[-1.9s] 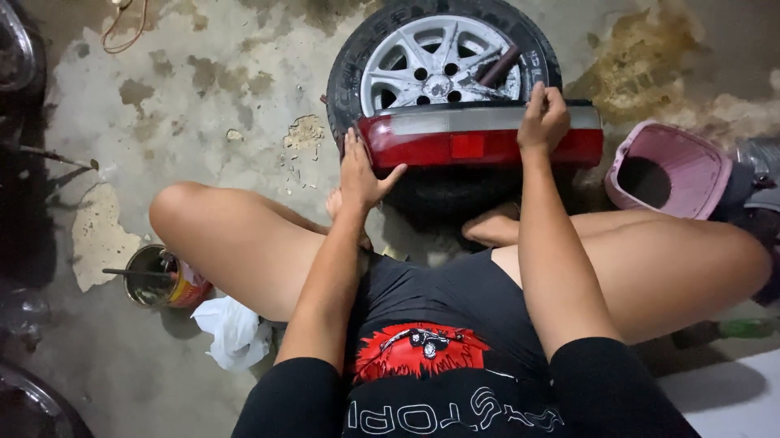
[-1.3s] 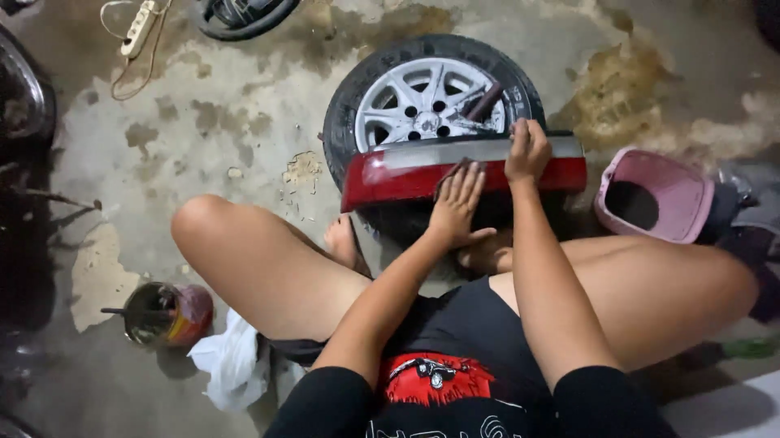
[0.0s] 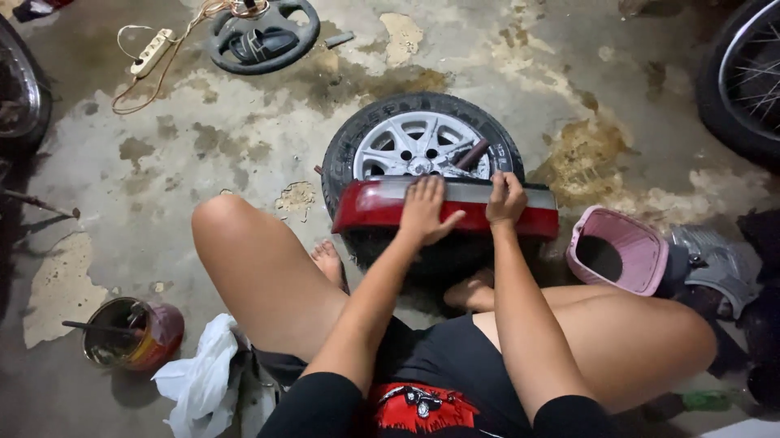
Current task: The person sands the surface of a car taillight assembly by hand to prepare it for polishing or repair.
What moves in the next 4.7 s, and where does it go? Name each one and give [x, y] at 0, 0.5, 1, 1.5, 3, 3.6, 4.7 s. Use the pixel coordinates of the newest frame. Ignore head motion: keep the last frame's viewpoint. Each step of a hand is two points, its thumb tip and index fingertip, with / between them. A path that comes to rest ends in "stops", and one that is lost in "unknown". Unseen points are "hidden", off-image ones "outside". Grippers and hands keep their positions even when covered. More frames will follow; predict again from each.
small piece of sandpaper: hidden hidden hidden [446, 190] [448, 191] hidden [443, 206]
left hand: [465, 217]/[441, 180] [439, 216]/[416, 185] [403, 210]/[372, 187] [495, 226]/[463, 181] [484, 206]/[466, 184] [392, 206]/[371, 185] [482, 255]/[460, 207]

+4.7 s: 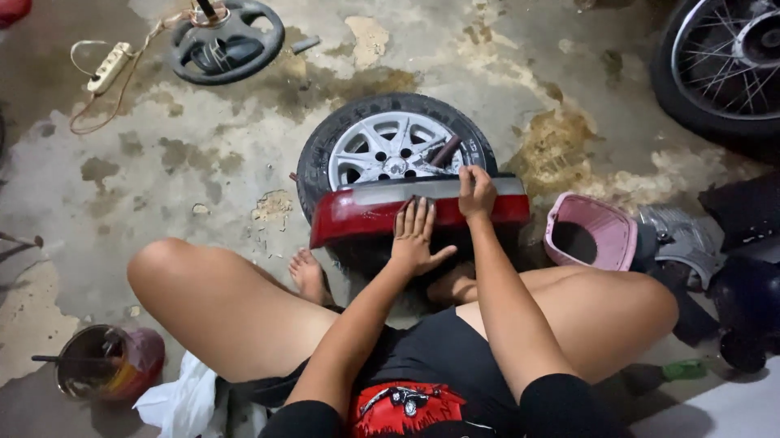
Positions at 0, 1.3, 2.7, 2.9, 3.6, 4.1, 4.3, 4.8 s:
small piece of sandpaper: [414, 207] hidden hidden hidden [384, 201] [405, 188] [398, 190] [381, 195]
left hand: [456, 253]/[431, 206] [424, 202]/[399, 175] [432, 226]/[403, 178] [371, 212]/[334, 187] [427, 252]/[401, 193] [445, 228]/[422, 184] [392, 211]/[361, 178] [426, 242]/[396, 189]
right hand: [461, 166]/[461, 176] [451, 172]/[447, 178] [461, 165]/[453, 171] [454, 168]/[449, 172] [443, 172]/[445, 175] stops

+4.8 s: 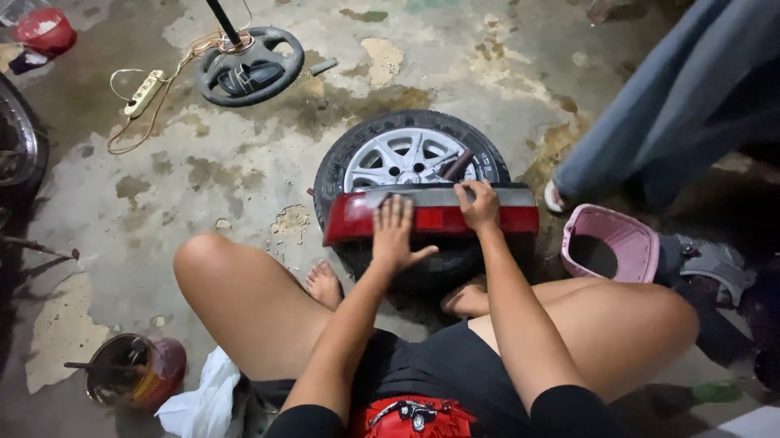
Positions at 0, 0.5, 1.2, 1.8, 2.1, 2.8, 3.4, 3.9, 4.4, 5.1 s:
small piece of sandpaper: [395, 207] [400, 202] [410, 210] hidden hidden [438, 206] [417, 210] [400, 213] [413, 193] [398, 204]
left hand: [439, 253]/[409, 201] [439, 244]/[418, 193] [440, 267]/[428, 209] [386, 215]/[359, 189] [369, 228]/[330, 210] [466, 258]/[459, 204] [363, 230]/[324, 220] [434, 263]/[415, 212] [454, 218]/[430, 185] [363, 224]/[327, 218]
right hand: [454, 184]/[459, 188] [456, 182]/[460, 184] [501, 171]/[482, 174] [529, 174]/[497, 174] [535, 178]/[503, 176] [525, 172]/[494, 176] [451, 187]/[459, 187] [452, 182]/[460, 191] [463, 180]/[457, 189] [457, 177]/[455, 182]

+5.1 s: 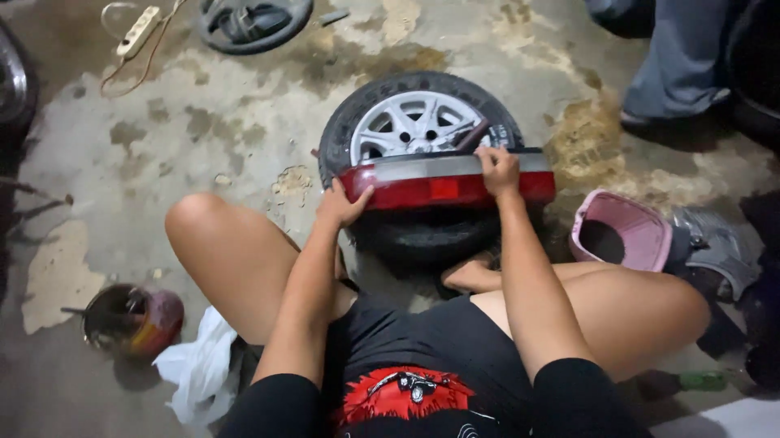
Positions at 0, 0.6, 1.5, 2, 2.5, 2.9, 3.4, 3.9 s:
red and clear car taillight: [442, 181] [445, 185] [446, 182] [446, 182] [446, 182] [447, 180] [448, 180] [427, 192]
small piece of sandpaper: [412, 169] [398, 178] [419, 184] [422, 172] [425, 170] [425, 168] [425, 165] hidden
left hand: [374, 187]/[334, 179] [438, 223]/[416, 175] [445, 223]/[439, 203] [417, 192]/[419, 199] [406, 190]/[410, 189] [398, 184]/[391, 163] [391, 222]/[389, 161] [375, 238]/[365, 175]
right hand: [477, 145]/[473, 151] [461, 153]/[462, 140] [433, 182]/[424, 176] [428, 202]/[411, 183] [402, 222]/[407, 173] [413, 192]/[432, 155] [390, 194]/[403, 163] [460, 176]/[477, 150]

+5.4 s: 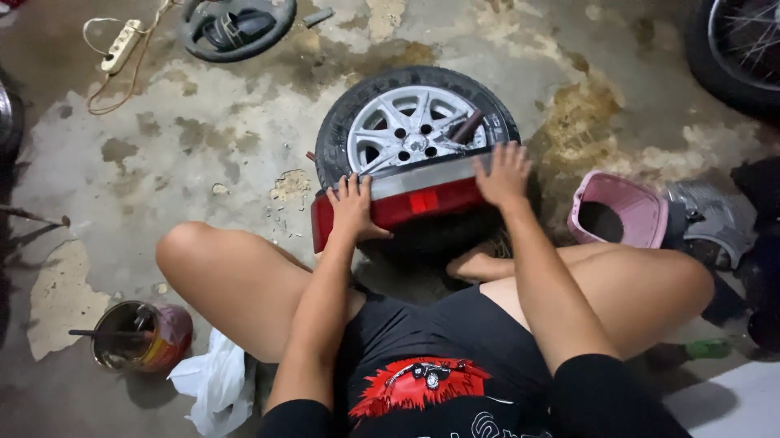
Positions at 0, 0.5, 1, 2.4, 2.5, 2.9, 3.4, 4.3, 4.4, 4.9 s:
left hand: [389, 239]/[368, 176] [388, 238]/[364, 173] [386, 237]/[358, 172] [388, 238]/[353, 169] [390, 237]/[356, 169] [387, 230]/[374, 175] [389, 226]/[375, 176] [388, 222]/[369, 175] stops
right hand: [472, 159]/[497, 144] [410, 186]/[414, 160] [405, 184]/[411, 165] [478, 163]/[491, 154] [459, 172]/[471, 162] [466, 169]/[472, 154] [387, 211]/[396, 178] [475, 173]/[507, 153] [417, 194]/[441, 164] [487, 159]/[501, 147]

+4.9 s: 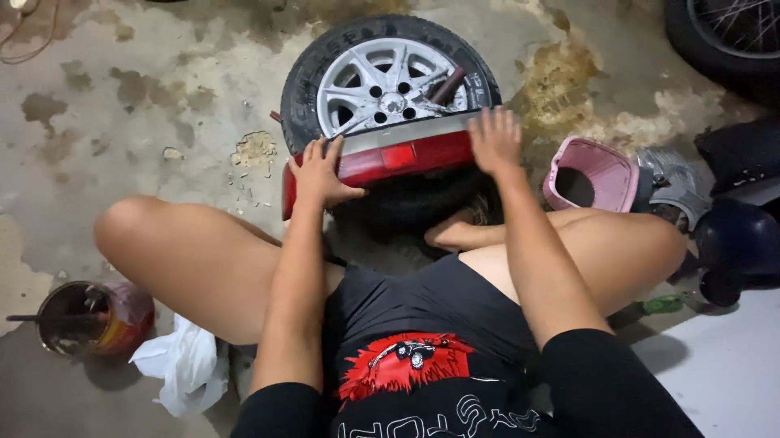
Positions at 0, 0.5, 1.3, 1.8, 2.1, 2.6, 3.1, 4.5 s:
left hand: [365, 195]/[341, 137] [363, 192]/[335, 139] [343, 177]/[341, 142] [369, 206]/[336, 143] [373, 201]/[338, 145] [374, 200]/[339, 143] [371, 198]/[337, 141] [364, 198]/[335, 138]
right hand: [469, 122]/[483, 109] [402, 147]/[411, 135] [451, 122]/[462, 111] [356, 163]/[365, 132] [468, 116]/[482, 110] [394, 151]/[401, 125] [374, 159]/[387, 129] [350, 174]/[364, 134]

